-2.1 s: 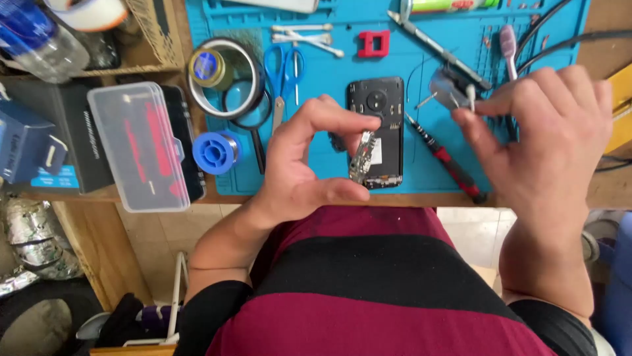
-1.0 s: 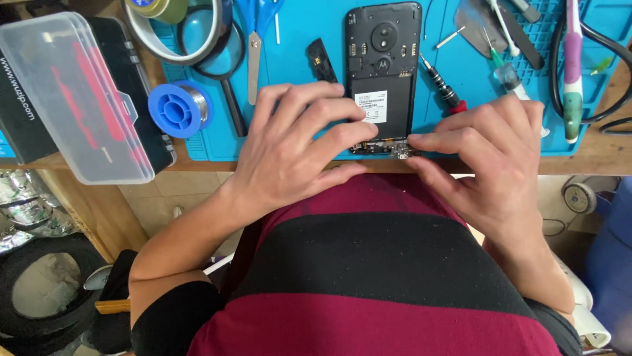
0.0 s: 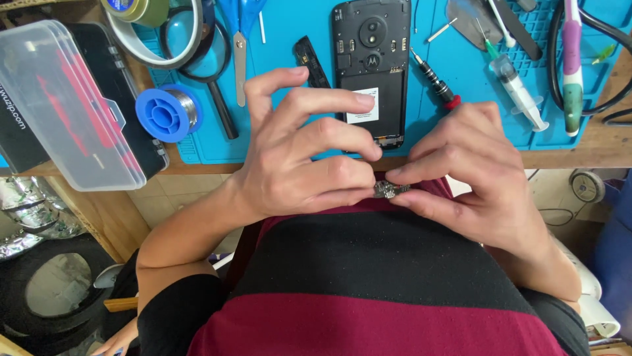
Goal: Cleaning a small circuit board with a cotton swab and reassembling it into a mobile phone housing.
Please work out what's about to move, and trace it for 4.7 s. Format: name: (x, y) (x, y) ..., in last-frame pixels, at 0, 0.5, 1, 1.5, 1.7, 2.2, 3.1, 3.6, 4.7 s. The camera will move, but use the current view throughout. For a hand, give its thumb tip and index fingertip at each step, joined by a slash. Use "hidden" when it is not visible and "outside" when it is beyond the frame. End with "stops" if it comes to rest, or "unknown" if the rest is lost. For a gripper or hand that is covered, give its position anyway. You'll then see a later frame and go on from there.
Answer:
small circuit board: (390, 189) (392, 195) (388, 205) (395, 198) (392, 197) (391, 199) (391, 204) (392, 203) (381, 196)
left hand: (383, 173)/(368, 177) (391, 207)/(386, 179) (386, 210)/(388, 187) (384, 194)/(382, 175) (380, 189)/(383, 170) (380, 186)/(376, 169) (377, 192)/(373, 173) (379, 188)/(378, 171) (376, 204)/(376, 179)
right hand: (393, 195)/(393, 178) (390, 210)/(405, 184) (380, 233)/(405, 194) (402, 192)/(390, 158) (399, 166)/(393, 165) (397, 196)/(386, 160) (418, 187)/(393, 168) (399, 198)/(393, 166) (394, 212)/(413, 219)

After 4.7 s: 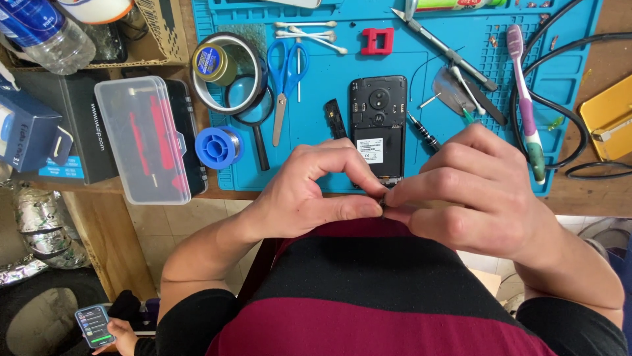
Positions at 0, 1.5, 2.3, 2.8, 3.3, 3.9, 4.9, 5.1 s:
small circuit board: (383, 203) (391, 203) (392, 202) (391, 194) (392, 186) (411, 176) (397, 201) (401, 197)
left hand: (379, 210)/(380, 194) (383, 197)/(378, 189) (382, 204)/(384, 190) (391, 195)/(384, 181) (381, 190)/(376, 173) (374, 178)/(367, 153) (349, 186)/(354, 173) (352, 173)/(364, 168)
right hand: (393, 211)/(406, 216) (403, 193)/(423, 216) (413, 195)/(412, 192) (392, 203)/(410, 178) (401, 190)/(414, 174) (413, 181)/(430, 170) (406, 212)/(411, 196) (409, 208)/(413, 193)

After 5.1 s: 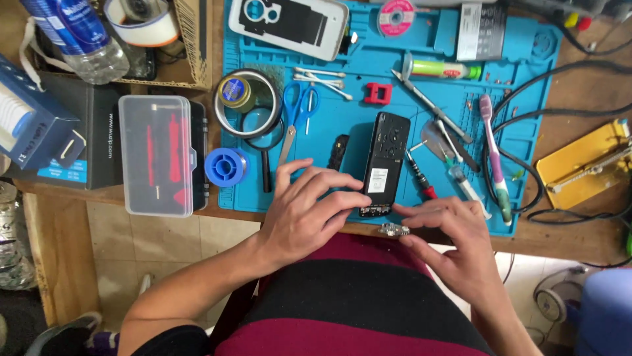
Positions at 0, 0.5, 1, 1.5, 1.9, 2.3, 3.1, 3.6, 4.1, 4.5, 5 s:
small circuit board: (393, 229) (427, 219) (430, 231) (427, 226) (421, 226) (424, 228) (423, 219) (423, 217) (423, 218) (422, 218) (418, 212)
black phone with open back: (385, 164) (395, 173) (405, 179) (398, 177) (391, 172) (390, 182) stops
left hand: (351, 204)/(365, 199) (376, 194)/(377, 204) (394, 211)/(402, 215) (393, 202)/(404, 210) (390, 197)/(397, 211) (398, 206)/(400, 214) (395, 204)/(407, 212) (400, 211)/(405, 207) (397, 201)/(403, 212) (398, 210)/(400, 215) (395, 198)/(402, 211)
right hand: (401, 239)/(405, 226) (433, 226)/(442, 216) (437, 246)/(445, 225) (442, 245)/(439, 221) (438, 248)/(432, 225) (445, 250)/(435, 226) (442, 241)/(431, 219) (442, 241)/(430, 216) (444, 243)/(430, 216) (444, 243)/(428, 214) (445, 236)/(432, 213)

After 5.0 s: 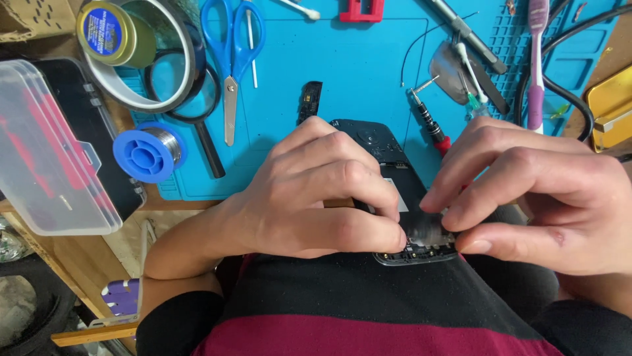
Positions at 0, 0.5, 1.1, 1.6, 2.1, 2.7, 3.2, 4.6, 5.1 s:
small circuit board: (430, 232) outside outside (483, 74) (438, 189) (491, 225) (472, 229) (398, 246) (398, 245)
black phone with open back: (392, 189) (372, 194) (373, 211) (381, 213) (383, 223) (377, 209) (366, 209) (357, 200) (356, 201)
left hand: (395, 216)/(405, 232) (349, 232)/(364, 227) (359, 230)/(366, 239) (361, 225)/(368, 236) (356, 282)/(381, 236) (359, 260)/(371, 228) (364, 239)/(370, 240) (361, 227)/(375, 240) (354, 223)/(369, 241)
right hand: (466, 252)/(448, 219) (523, 162)/(539, 125) (502, 1)/outside (505, 24)/(534, 17) (458, 202)/(474, 166) (476, 243)/(478, 212) (502, 262)/(513, 231) (423, 249)/(423, 228) (428, 252)/(417, 237)

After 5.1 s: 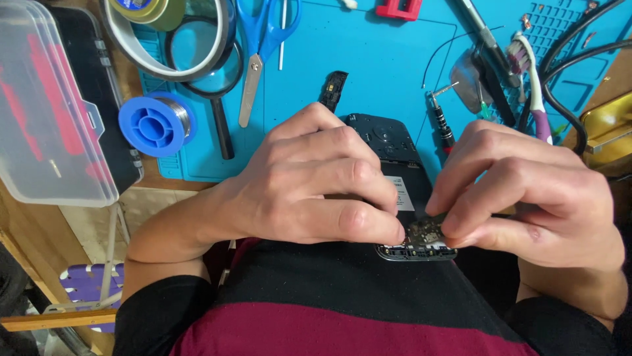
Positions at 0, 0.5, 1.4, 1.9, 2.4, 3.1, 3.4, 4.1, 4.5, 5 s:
small circuit board: (426, 234) (430, 240) (433, 239) (435, 238) (441, 231) (436, 235) (430, 232) (473, 248) (454, 234) (438, 237)
left hand: (397, 207)/(405, 227) (398, 203)/(403, 227) (401, 203)/(409, 226) (401, 205)/(411, 226) (399, 218)/(412, 222) (401, 216)/(408, 229) (395, 222)/(406, 228) (398, 231)/(403, 228) (404, 232)/(408, 231) (412, 224)/(417, 236)
right hand: (455, 244)/(444, 228) (457, 257)/(458, 227) (456, 260)/(463, 231) (456, 264)/(460, 233) (450, 252)/(482, 203) (446, 258)/(473, 210) (440, 251)/(463, 212) (495, 259)/(525, 228) (476, 244)/(505, 218) (451, 249)/(479, 224)

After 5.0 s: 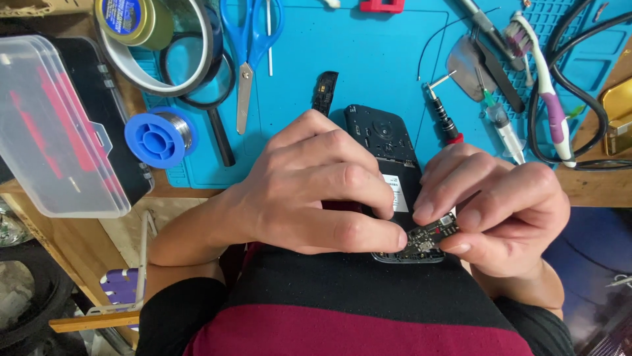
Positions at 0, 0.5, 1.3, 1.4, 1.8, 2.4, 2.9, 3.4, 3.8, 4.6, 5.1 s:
small circuit board: (432, 235) (429, 236) (434, 239) (434, 238) (433, 242) (433, 244) (428, 245) (431, 247) stops
black phone with open back: (392, 183) (392, 182) (388, 184) (387, 184) (390, 184) (397, 185) (402, 184) (403, 185) (405, 186) (413, 189) (415, 188)
left hand: (397, 224)/(405, 236) (395, 220)/(400, 234) (395, 219)/(400, 233) (396, 220)/(400, 232) (396, 219)/(404, 231) (398, 221)/(409, 236) (406, 220)/(408, 240) (408, 218)/(406, 243) (408, 224)/(406, 244) (410, 245)/(410, 245) (417, 229)/(417, 247)
right hand: (447, 247)/(475, 220) (446, 246)/(474, 219) (445, 260)/(476, 226) (447, 258)/(472, 232) (452, 258)/(476, 232) (448, 260)/(470, 242) (439, 256)/(461, 239) (443, 260)/(466, 243) (443, 265)/(466, 248) (440, 271)/(466, 260) (434, 265)/(463, 258)

